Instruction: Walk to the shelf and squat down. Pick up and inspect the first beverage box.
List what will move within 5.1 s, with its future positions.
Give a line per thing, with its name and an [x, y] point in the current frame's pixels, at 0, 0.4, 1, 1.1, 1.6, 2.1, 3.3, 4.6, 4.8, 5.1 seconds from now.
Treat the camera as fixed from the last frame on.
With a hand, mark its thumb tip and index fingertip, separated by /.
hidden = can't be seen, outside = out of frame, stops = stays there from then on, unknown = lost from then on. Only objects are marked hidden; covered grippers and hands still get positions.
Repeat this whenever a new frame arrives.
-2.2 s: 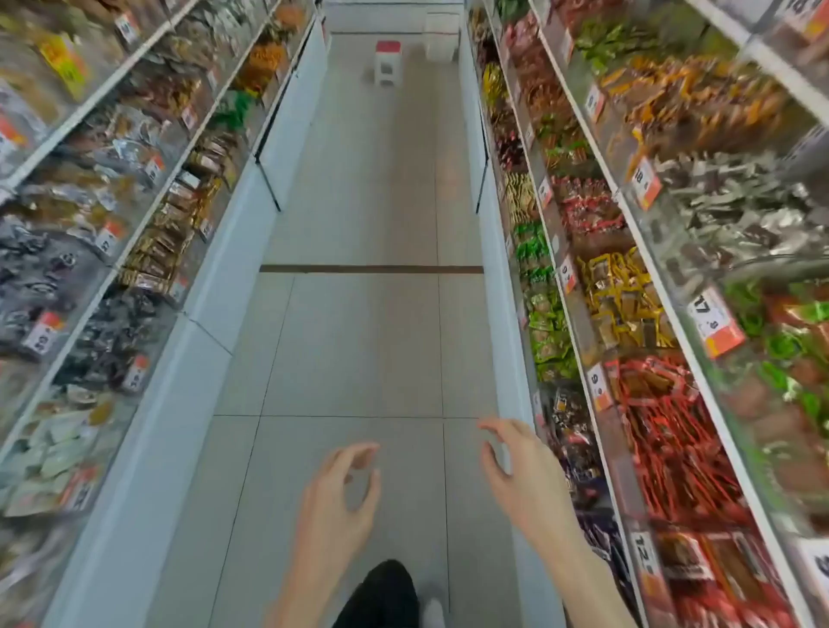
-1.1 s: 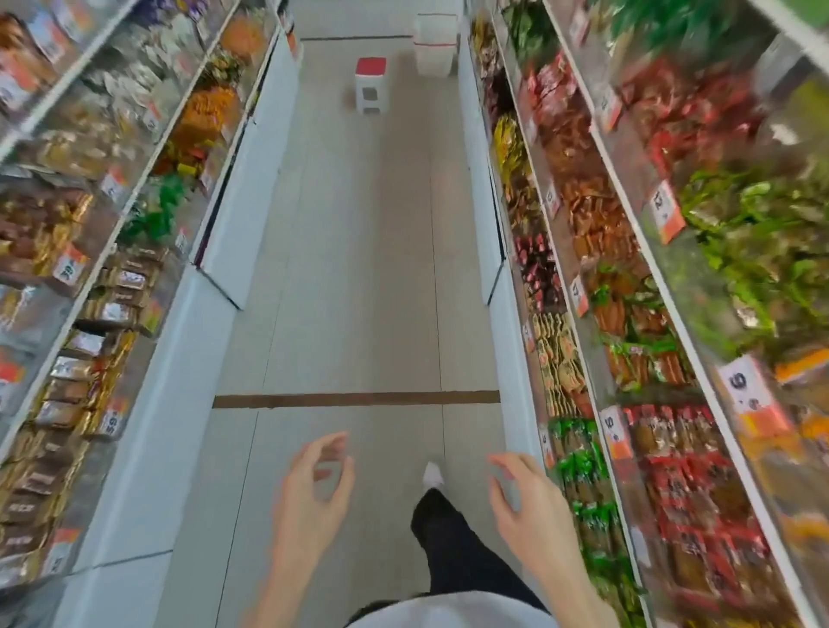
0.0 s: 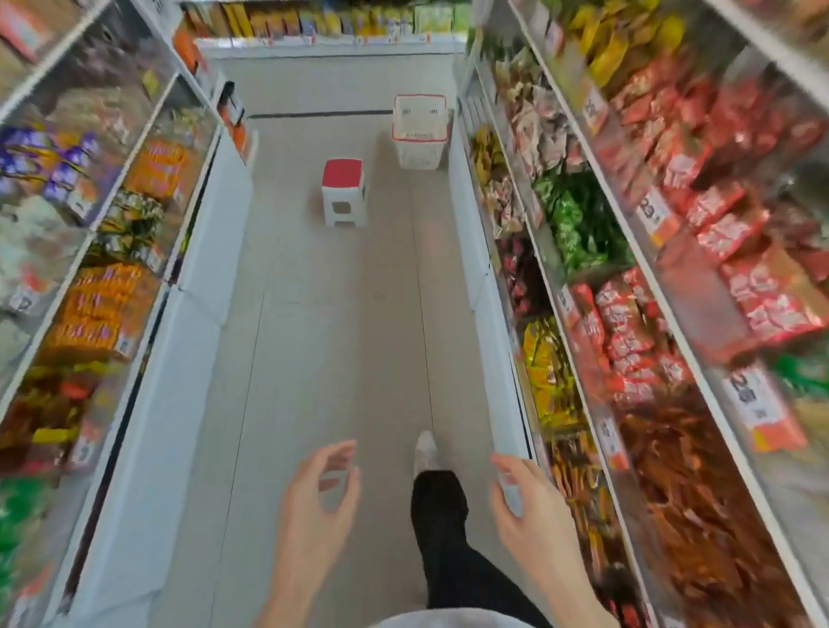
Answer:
left hand: [352, 476]/[356, 451] [351, 241]/[351, 222] [345, 71]/[347, 54] [353, 55]/[355, 37] outside outside [458, 93]/[463, 89] [457, 92]/[467, 83] [459, 87]/[465, 85] [462, 82]/[466, 82]
right hand: [488, 491]/[487, 462] [446, 227]/[444, 216] [413, 74]/[413, 70] [415, 63]/[416, 59] outside outside [460, 109]/[464, 106] [461, 92]/[464, 91] stops

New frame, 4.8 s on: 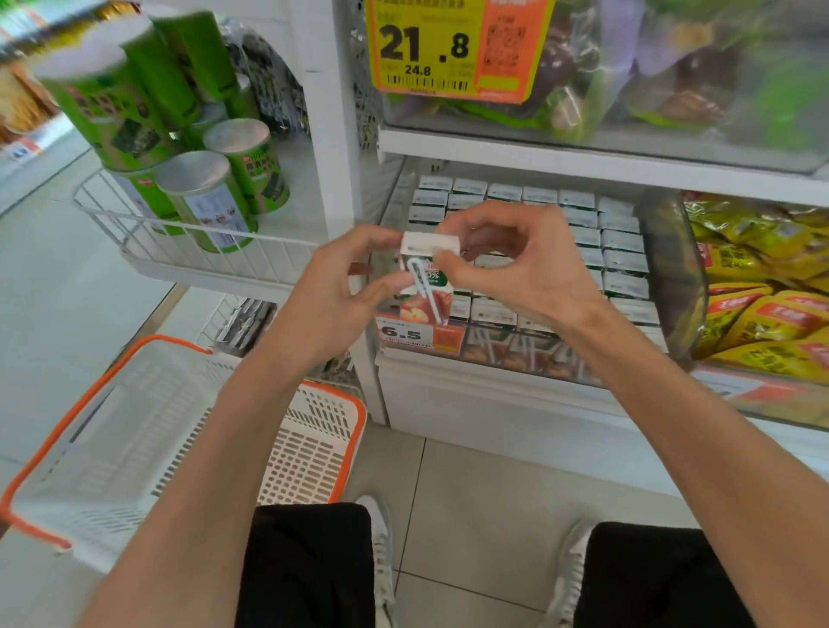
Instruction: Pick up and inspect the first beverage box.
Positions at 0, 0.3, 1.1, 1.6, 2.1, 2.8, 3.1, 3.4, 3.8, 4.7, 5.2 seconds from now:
small juice carton with straw: [426, 277] [439, 267] [465, 273] [459, 277] [473, 273] [469, 281] [475, 282] [480, 272] [475, 274] [478, 278] [464, 268]
left hand: [408, 273]/[410, 243] [416, 245]/[421, 230] [462, 263]/[470, 245] [448, 275]/[440, 259] [450, 269]/[451, 254] [457, 282]/[460, 251] [458, 278]/[463, 262] [459, 302]/[460, 248] [453, 296]/[464, 245] [456, 263]/[461, 217] [438, 292]/[448, 243]
right hand: [441, 262]/[444, 238] [462, 269]/[469, 249] [465, 288]/[471, 263] [477, 286]/[475, 274] [492, 287]/[489, 266] [470, 316]/[477, 278] [471, 305]/[473, 278] [479, 305]/[478, 261] [481, 300]/[482, 252] [494, 266]/[492, 256] [463, 290]/[473, 247]

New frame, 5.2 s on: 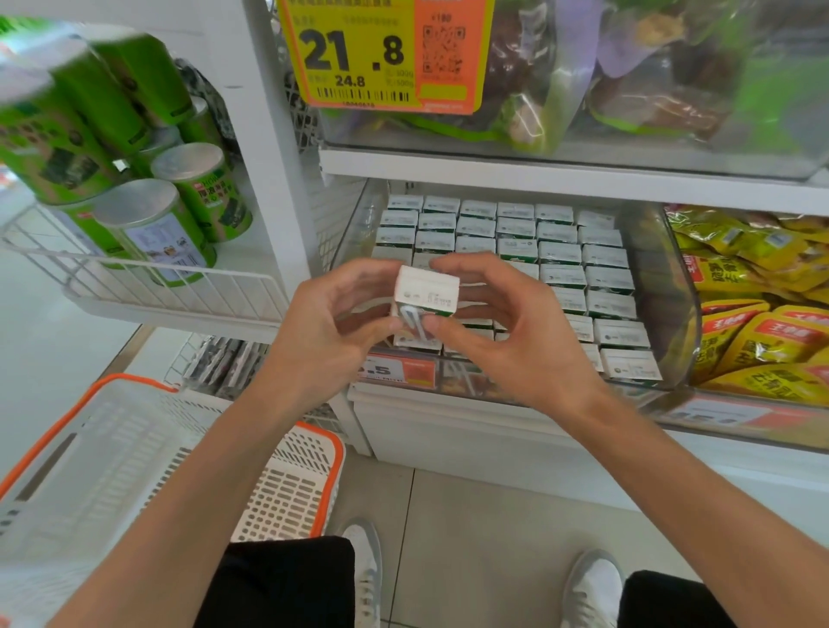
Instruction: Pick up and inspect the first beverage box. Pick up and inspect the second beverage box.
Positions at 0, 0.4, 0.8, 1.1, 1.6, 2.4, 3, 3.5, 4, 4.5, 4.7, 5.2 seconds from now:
small juice carton with straw: [425, 299] [371, 294] [363, 323] [365, 331] [372, 331] hidden hidden hidden hidden hidden hidden hidden
small juice carton with straw: hidden [409, 340] [412, 338] [413, 337] [416, 336] [428, 306] [471, 299] [466, 299] [475, 307] [483, 305] [476, 306] [475, 299]
left hand: [402, 324]/[409, 270] [332, 311]/[323, 270] [343, 338]/[343, 308] [348, 340]/[345, 310] [370, 332]/[370, 302] [407, 325]/[421, 279] [437, 287]/[453, 256] [433, 302]/[447, 264] [454, 316]/[448, 276] [461, 313]/[473, 270] [460, 317]/[463, 270] [444, 296]/[452, 270]
right hand: [428, 322]/[437, 273] [385, 308]/[387, 266] [381, 337]/[379, 301] [394, 332]/[382, 312] [430, 349]/[428, 321] [451, 325]/[455, 276] [493, 317]/[497, 298] [498, 309]/[495, 292] [516, 307]/[502, 302] [498, 309]/[495, 306] [498, 307]/[491, 302] [486, 313]/[486, 286]

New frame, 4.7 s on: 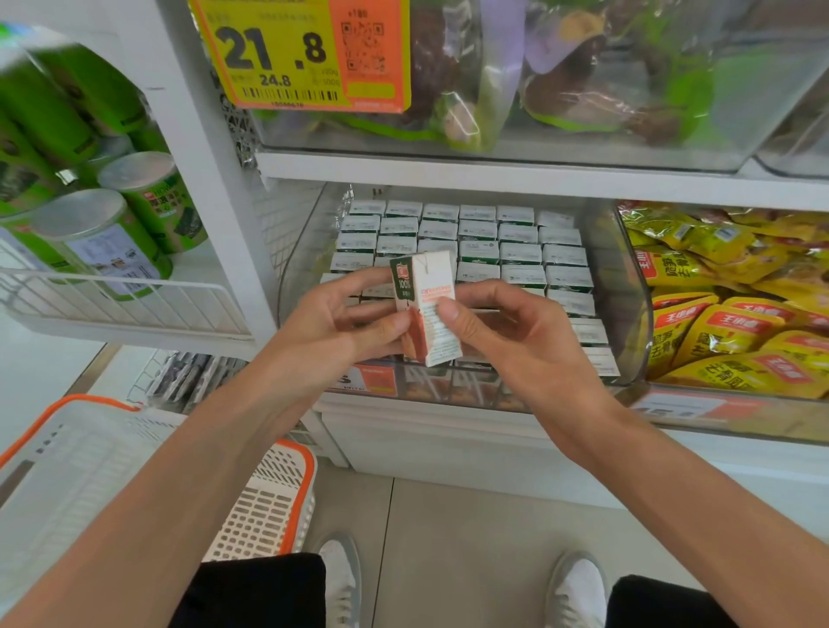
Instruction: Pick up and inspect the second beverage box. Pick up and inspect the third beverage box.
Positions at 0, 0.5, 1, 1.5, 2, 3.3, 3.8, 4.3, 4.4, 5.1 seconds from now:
small juice carton with straw: [426, 308] [427, 302] [425, 308] [429, 316] [426, 297] [406, 308] [381, 320] [379, 343] stops
left hand: [412, 320]/[415, 273] [395, 299]/[405, 273] [422, 323]/[423, 285] [423, 350]/[419, 280] [413, 314]/[399, 285] [390, 320]/[386, 250] [366, 352]/[375, 285] [372, 362]/[381, 319] [375, 360]/[383, 323] [386, 343]/[401, 321]
right hand: [449, 308]/[445, 304] [439, 315]/[440, 288] [423, 343]/[426, 286] [431, 350]/[431, 276] [450, 305]/[433, 286] [416, 309]/[428, 262] [385, 342]/[379, 299] [402, 350]/[384, 325] [414, 354]/[399, 326] [437, 363]/[441, 335]

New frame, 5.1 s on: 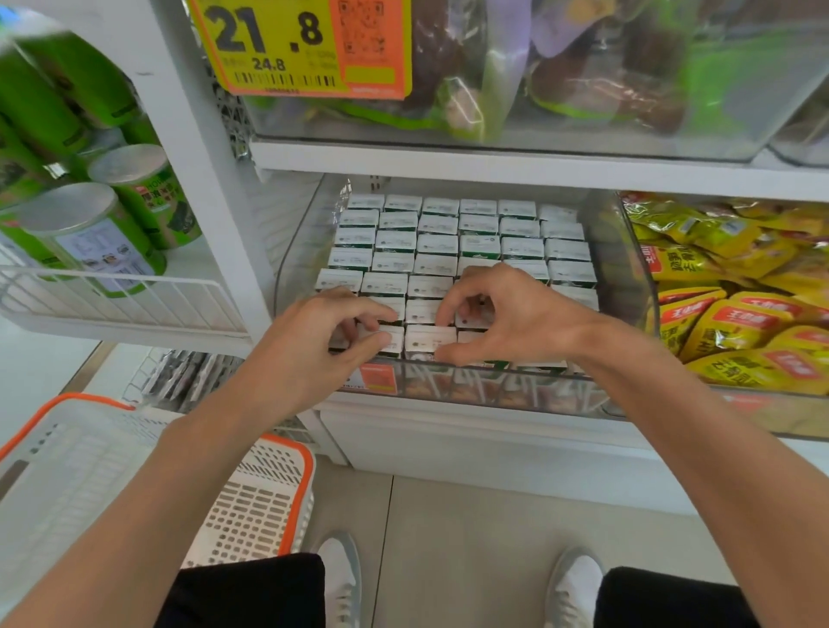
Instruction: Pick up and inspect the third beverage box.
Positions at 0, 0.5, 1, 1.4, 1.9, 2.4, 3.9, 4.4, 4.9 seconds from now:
small juice carton with straw: [430, 341] [423, 309] [440, 307] [451, 294] [440, 306] [436, 298] stops
left hand: [386, 340]/[401, 317] [419, 320]/[423, 281] [403, 280]/[416, 255] [419, 284]/[427, 241] [431, 297]/[443, 272] [416, 303]/[426, 268] [418, 292]/[410, 259] [436, 313]/[428, 275] [434, 332]/[421, 267]
right hand: [438, 360]/[442, 332] [446, 323]/[452, 272] [464, 303]/[474, 285] [480, 288]/[480, 279] [442, 311]/[453, 288] [454, 301]/[459, 295] [440, 323]/[448, 269] [432, 340]/[439, 277] [450, 331]/[450, 284]

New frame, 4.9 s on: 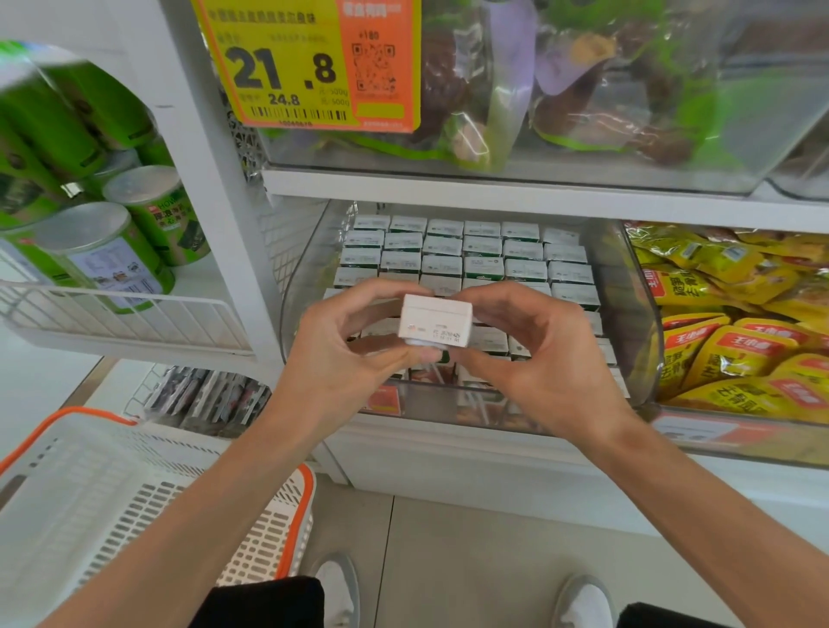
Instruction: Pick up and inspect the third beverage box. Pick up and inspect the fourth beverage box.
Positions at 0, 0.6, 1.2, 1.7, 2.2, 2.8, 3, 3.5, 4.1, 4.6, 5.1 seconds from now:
small juice carton with straw: [435, 322] [441, 321] [443, 326] [432, 326] [434, 352] [437, 367] [437, 367] [437, 367] [437, 367] [437, 367] hidden
small juice carton with straw: [488, 373] [488, 373] [488, 373] [488, 373] [488, 373] [488, 373] [488, 373] [498, 373] [509, 364] [525, 334] [511, 344]
left hand: [438, 356]/[426, 291] [411, 307]/[402, 235] [403, 302]/[431, 265] [420, 350]/[414, 280] [417, 380]/[416, 289] [430, 368]/[433, 335] [433, 362]/[441, 336] [441, 360]/[447, 346] [436, 359]/[451, 349] [482, 326]/[489, 300] [459, 330]/[480, 314]
right hand: [454, 354]/[454, 307] [456, 308]/[470, 251] [462, 293]/[446, 308] [443, 340]/[446, 282] [446, 376]/[445, 335] [490, 382]/[484, 348] [495, 385]/[493, 350] [493, 386]/[489, 352] [495, 365]/[497, 347] [526, 286]/[523, 252] [517, 335]/[527, 320]

